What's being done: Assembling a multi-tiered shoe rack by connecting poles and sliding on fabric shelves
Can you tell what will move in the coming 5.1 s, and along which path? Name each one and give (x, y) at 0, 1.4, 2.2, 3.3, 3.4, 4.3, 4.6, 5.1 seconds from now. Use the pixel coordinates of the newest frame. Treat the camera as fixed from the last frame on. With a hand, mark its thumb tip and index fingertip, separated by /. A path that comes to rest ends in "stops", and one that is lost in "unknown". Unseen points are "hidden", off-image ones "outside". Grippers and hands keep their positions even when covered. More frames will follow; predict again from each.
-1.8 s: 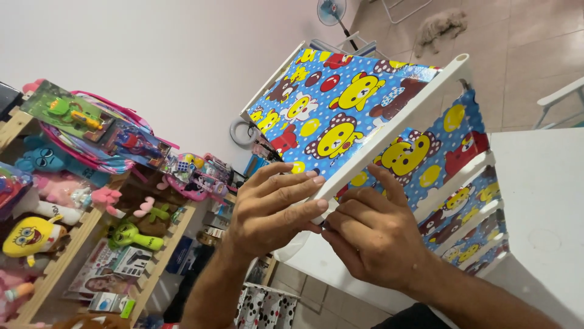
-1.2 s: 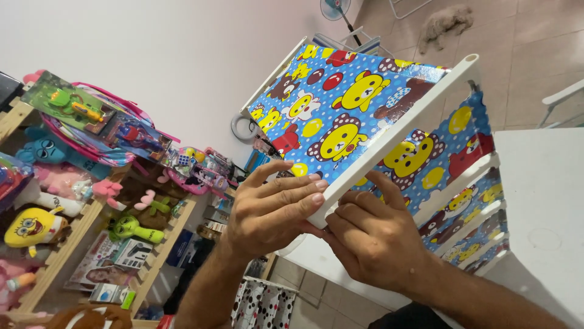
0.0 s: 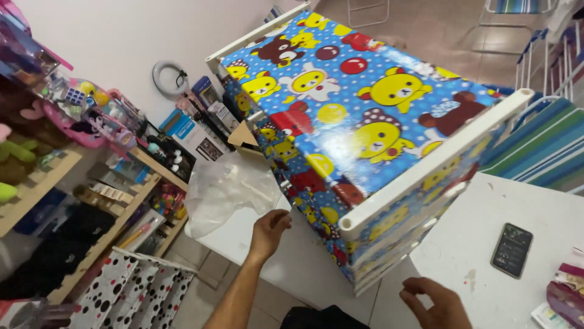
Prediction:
blue cartoon-bear fabric shoe rack: (360, 151) (354, 213) (327, 228) (323, 261) (324, 255) (322, 264) (322, 264) (322, 254)
left hand: (287, 220)/(288, 216) (321, 238)/(321, 235) (195, 175)/(214, 165) (227, 122)/(253, 137) (227, 122)/(253, 138) (233, 124)/(259, 138) (253, 144)/(258, 150) (300, 181)/(298, 185)
right hand: (403, 294)/(404, 289) (333, 281)/(335, 280) (524, 313)/(527, 299) (512, 222)/(478, 227) (502, 216)/(468, 229) (499, 214)/(467, 235) (470, 219)/(470, 231) (374, 202)/(373, 205)

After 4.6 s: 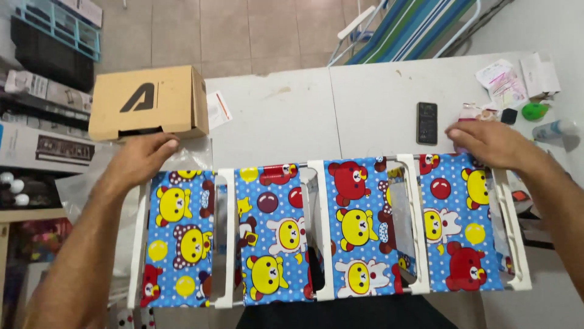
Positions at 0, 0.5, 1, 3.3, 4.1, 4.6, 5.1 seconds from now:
blue cartoon-bear fabric shoe rack: (324, 230) (321, 223) (317, 227) (323, 154) (308, 136) (314, 141) (311, 161)
left hand: (178, 143)/(183, 144) (274, 165)/(267, 168) (285, 158)/(275, 171) (103, 232)/(96, 202) (52, 238)/(46, 194) (106, 218)/(153, 205) (153, 233)/(158, 206)
right hand: (450, 132)/(442, 139) (366, 154)/(361, 155) (361, 161)/(368, 167) unknown

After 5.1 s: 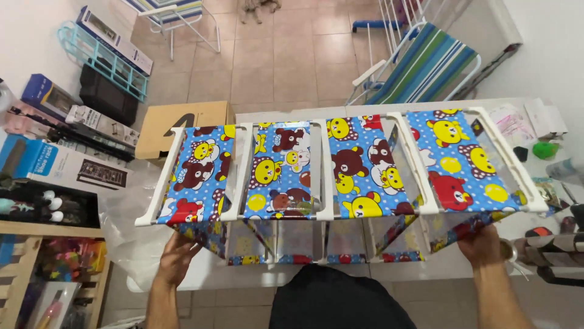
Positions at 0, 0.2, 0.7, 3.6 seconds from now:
blue cartoon-bear fabric shoe rack: (333, 183) (331, 198) (334, 244) outside
left hand: (185, 245)/(190, 221) (154, 241)/(172, 237) (142, 258)/(153, 225) outside
right hand: (479, 206)/(469, 192) (496, 219)/(485, 200) (554, 218)/(513, 185) outside

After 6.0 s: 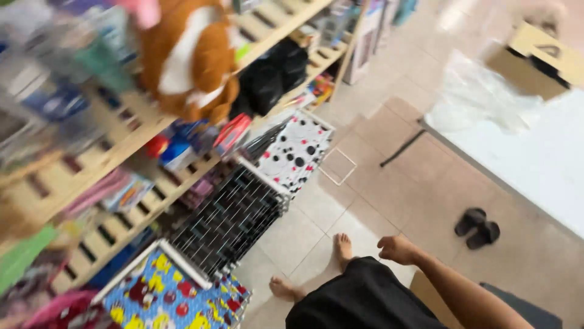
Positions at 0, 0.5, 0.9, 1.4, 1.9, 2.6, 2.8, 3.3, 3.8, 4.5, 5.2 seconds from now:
right hand: (381, 255)/(380, 249) (434, 181)/(431, 172) (433, 165)/(428, 159) (444, 114)/(441, 114) (476, 94)/(472, 95) (505, 80)/(498, 77) (516, 73)/(514, 70) (533, 41)/(532, 37) (474, 26)/(472, 28) outside outside

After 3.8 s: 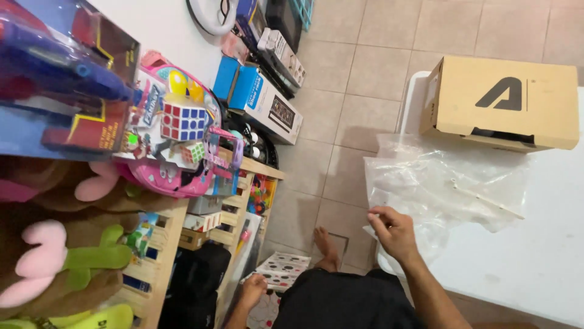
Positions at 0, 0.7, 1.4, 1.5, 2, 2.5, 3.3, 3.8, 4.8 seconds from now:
blue and white shoe rack box: (269, 108) (269, 108) (269, 108) (269, 108) (269, 108) (265, 104) (266, 106) (271, 107) outside
left hand: (267, 282)/(267, 278) (274, 236)/(275, 235) (300, 131)/(298, 132) (292, 124)/(291, 126) (251, 90)/(244, 89) (252, 85)/(237, 81) (259, 83)/(244, 78) (267, 81)/(248, 68) outside
right hand: (371, 217)/(370, 215) (317, 193)/(350, 154) (362, 30)/outside (370, 18)/outside (339, 23)/outside (324, 24)/(330, 18) (310, 16)/(313, 12) (325, 47)/(332, 41) (339, 60)/(347, 55)

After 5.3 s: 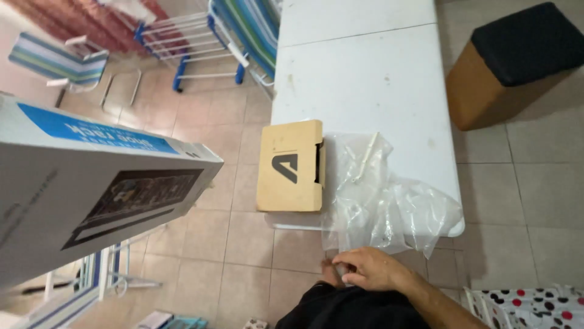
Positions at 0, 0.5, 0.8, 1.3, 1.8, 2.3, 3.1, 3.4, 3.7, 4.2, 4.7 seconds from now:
blue and white shoe rack box: (224, 223) (306, 15) (412, 60) (439, 59) (431, 59) (428, 46) (437, 6) outside outside (388, 38) (401, 63)
right hand: (345, 277)/(334, 264) (397, 280)/(393, 258) (469, 280)/(466, 259) outside outside outside outside outside outside outside outside/(384, 6)

